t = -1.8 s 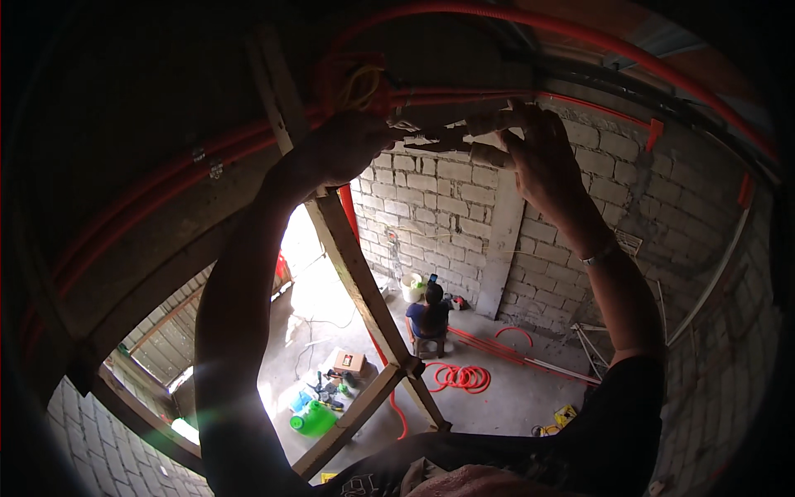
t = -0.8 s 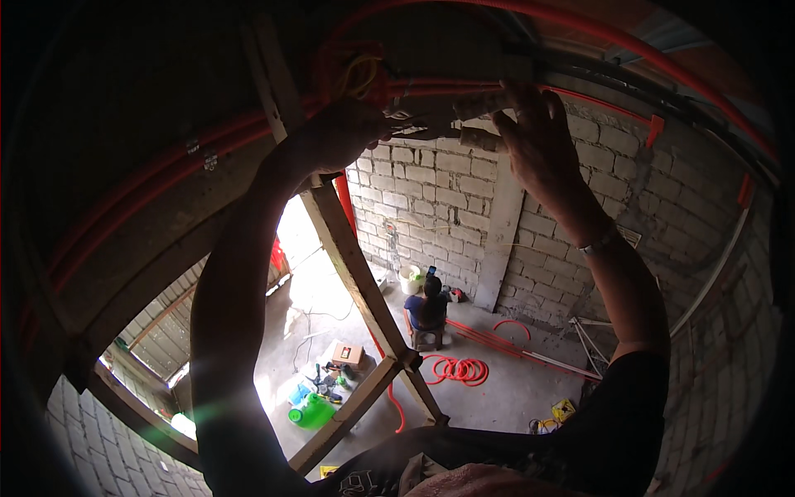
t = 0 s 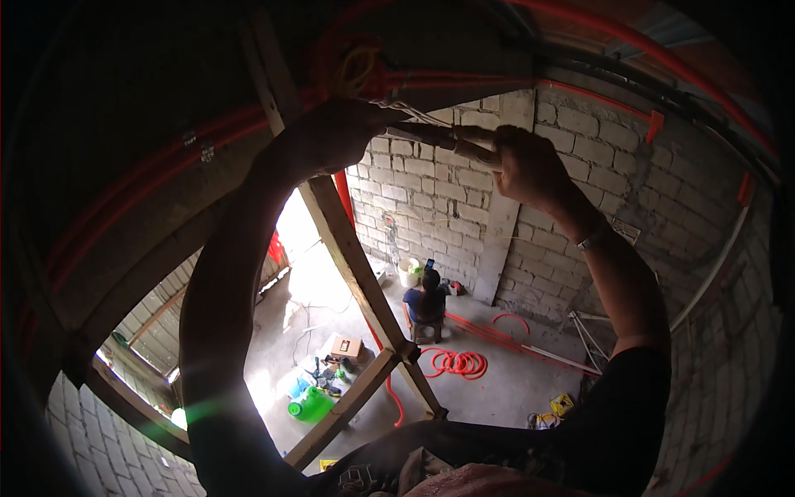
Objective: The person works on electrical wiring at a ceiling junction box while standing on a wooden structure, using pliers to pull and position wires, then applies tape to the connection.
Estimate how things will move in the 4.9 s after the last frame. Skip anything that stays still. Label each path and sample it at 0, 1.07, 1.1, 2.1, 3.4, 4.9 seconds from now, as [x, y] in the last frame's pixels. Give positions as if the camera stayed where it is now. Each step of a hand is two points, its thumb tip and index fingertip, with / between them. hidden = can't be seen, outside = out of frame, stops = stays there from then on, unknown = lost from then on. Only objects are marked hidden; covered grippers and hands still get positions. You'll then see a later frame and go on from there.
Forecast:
pliers with cream handles: [447, 138] [377, 325] [377, 325] [404, 364] [458, 389] [476, 403]
left hand: [378, 132]/[389, 123] [337, 129]/[336, 113] [328, 116]/[326, 101] [270, 208]/[235, 186] [280, 198]/[248, 181] [437, 428]/[435, 430]
right hand: [500, 163]/[493, 149] [386, 358]/[378, 338] [385, 358]/[378, 338] [385, 365]/[385, 350] [445, 399]/[448, 391] [488, 400]/[487, 415]

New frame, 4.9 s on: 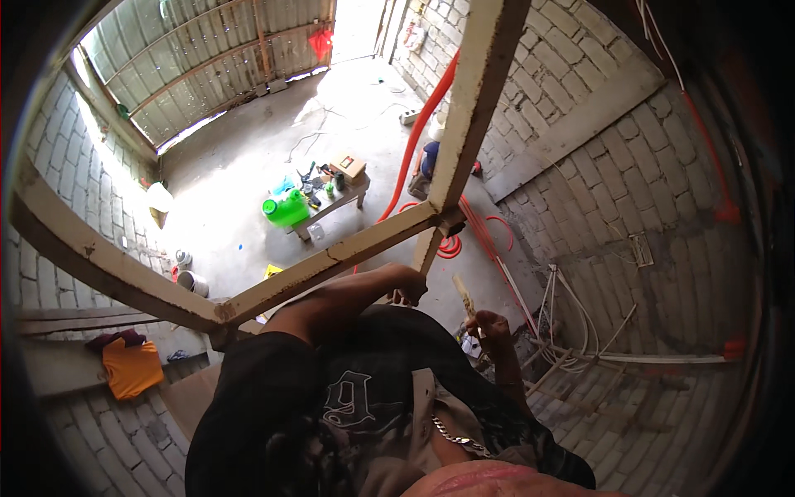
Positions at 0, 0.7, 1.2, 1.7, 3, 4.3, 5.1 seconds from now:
pliers with cream handles: [468, 307] [435, 320] [443, 309] [451, 311] [442, 313] [421, 305] hidden
left hand: [411, 305]/[407, 305] [393, 316]/[393, 313] [401, 313]/[399, 311] [401, 323]/[400, 319] [406, 327]/[403, 325] [389, 314]/[390, 315] [407, 292]/[407, 309]
right hand: [481, 313]/[469, 325] [455, 325]/[444, 319] [460, 331]/[450, 321] [461, 325]/[450, 325] [457, 324]/[450, 329] [430, 326]/[426, 324] [418, 331]/[414, 326]

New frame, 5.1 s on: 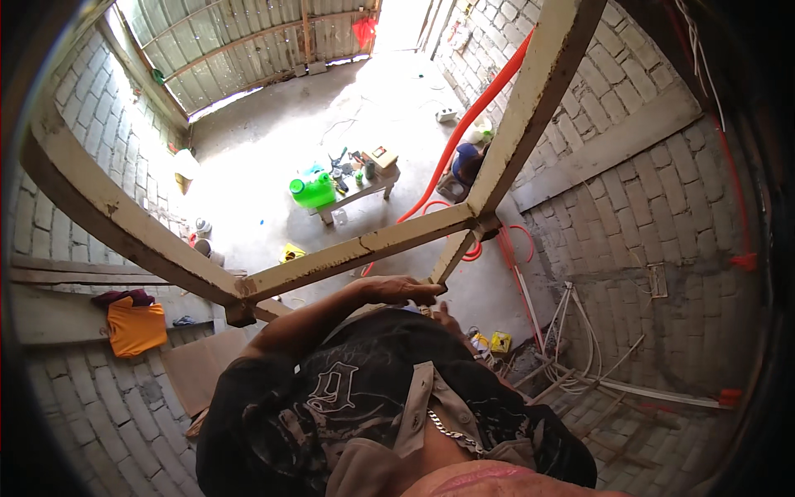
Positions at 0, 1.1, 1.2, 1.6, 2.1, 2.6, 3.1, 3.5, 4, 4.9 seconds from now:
left hand: [433, 289]/[428, 306] [344, 319]/[342, 324] [335, 331]/[332, 335] [337, 353]/[338, 351] [347, 340]/[344, 341] [360, 325]/[357, 325] [361, 320]/[357, 316] [355, 330]/[348, 325] [358, 358]/[351, 358] [361, 347]/[351, 349]
right hand: [433, 330]/[430, 324] [486, 170]/[489, 155] [486, 171]/[493, 156] [490, 161]/[493, 155] [492, 156]/[500, 145] [494, 151]/[499, 146] [488, 151]/[494, 142] [491, 153]/[496, 142] [488, 158]/[496, 140] [487, 161]/[494, 142]

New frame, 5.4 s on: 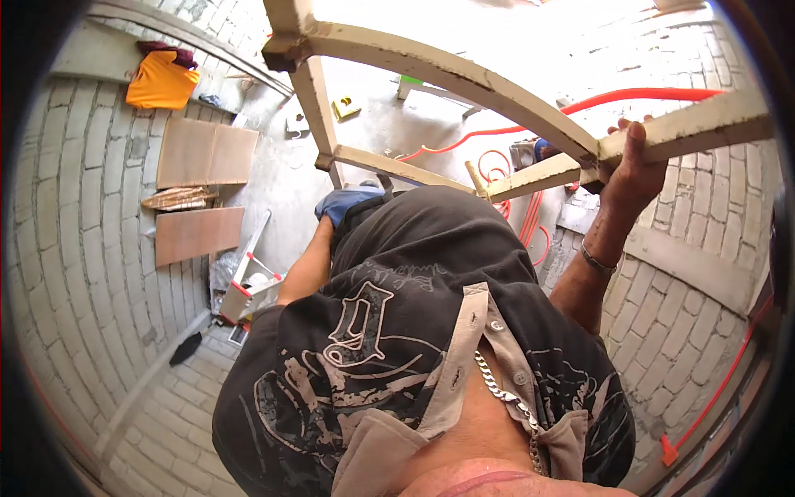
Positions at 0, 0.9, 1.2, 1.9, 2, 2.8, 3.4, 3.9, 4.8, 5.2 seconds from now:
black electrical tape roll: hidden hidden hidden [482, 115] [511, 91] [543, 69] [579, 89] [597, 118] [589, 96] [578, 94]
left hand: [370, 206]/[373, 196] [378, 233]/[387, 207] [322, 241]/[323, 241] [475, 148]/[465, 132] [505, 130]/[499, 111] [542, 103]/[530, 97] [559, 122]/[563, 102] [559, 149]/[583, 101] [575, 89]/[583, 86] [568, 90]/[575, 87]
right hand: [635, 121]/[643, 120] [622, 127]/[627, 127] [619, 118]/[628, 120] [614, 122]/[628, 119] [619, 120]/[626, 124] [640, 134]/[633, 137] [660, 193]/[650, 171] [574, 120]/[578, 118] [573, 108]/[579, 100] [578, 92]/[579, 104]

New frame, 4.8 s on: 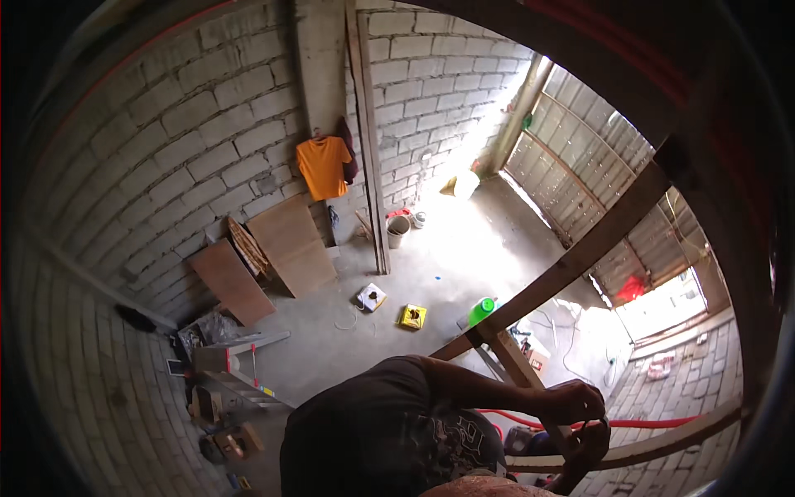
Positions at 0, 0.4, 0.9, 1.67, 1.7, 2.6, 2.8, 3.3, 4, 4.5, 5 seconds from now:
black electrical tape roll: [598, 422] [592, 419] [589, 430] [569, 443] [568, 443] [566, 441] [565, 440] [578, 429] [588, 452] [627, 494] hidden
left hand: [591, 419]/[597, 418] [587, 418]/[592, 417] [574, 432]/[583, 427] [585, 428]/[594, 427] [583, 429]/[591, 428] [581, 423]/[582, 425] [584, 424]/[583, 422] [585, 424]/[585, 418] [594, 448]/[597, 447] [643, 486]/[672, 477] unknown
right hand: [585, 426]/[591, 422] [594, 417]/[590, 423] [557, 452]/[582, 435] [588, 440]/[565, 442] [586, 439]/[564, 440] [584, 440]/[556, 441] [581, 438]/[556, 439] [572, 436]/[567, 440] [575, 455]/[590, 444] [631, 493]/[637, 488] unknown

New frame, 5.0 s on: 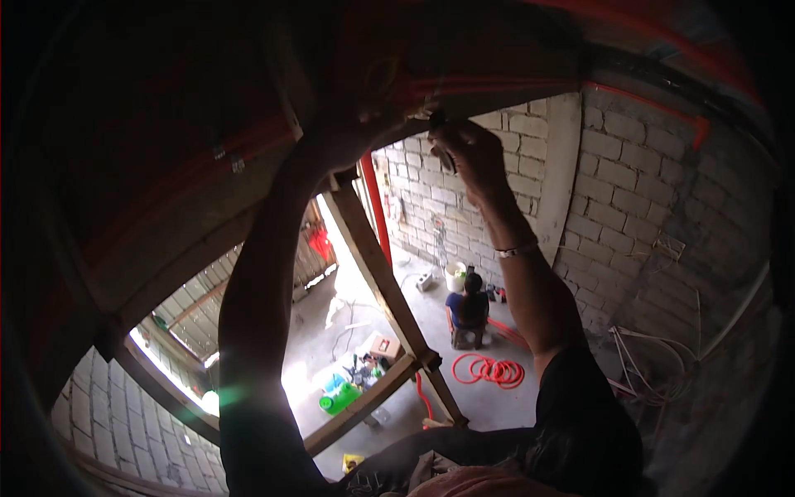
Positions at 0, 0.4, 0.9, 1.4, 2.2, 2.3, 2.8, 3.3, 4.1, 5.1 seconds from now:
black electrical tape roll: [442, 145] [412, 137] [417, 140] [400, 149] [409, 107] [409, 99] [417, 141] [408, 128] [412, 109] [415, 142]
bundle of electrical wires: [420, 112] [401, 106] [407, 108] [416, 113] [394, 109] [394, 109] [406, 115] [409, 111] hidden [417, 115]
left hand: [391, 117]/[391, 103] [399, 126]/[393, 99] [404, 125]/[403, 108] [396, 117]/[401, 107] [397, 125]/[400, 127] [393, 120]/[394, 124] [395, 133]/[399, 128] [389, 129]/[394, 120] [397, 132]/[399, 126] [386, 135]/[393, 123]
right hand: [428, 130]/[426, 134] [411, 121]/[406, 125] [412, 124]/[405, 122] [412, 148]/[405, 168] [425, 71]/[408, 100] [421, 82]/[408, 115] [435, 128]/[420, 140] [429, 110]/[401, 139] [432, 80]/[411, 124] [427, 134]/[404, 164]

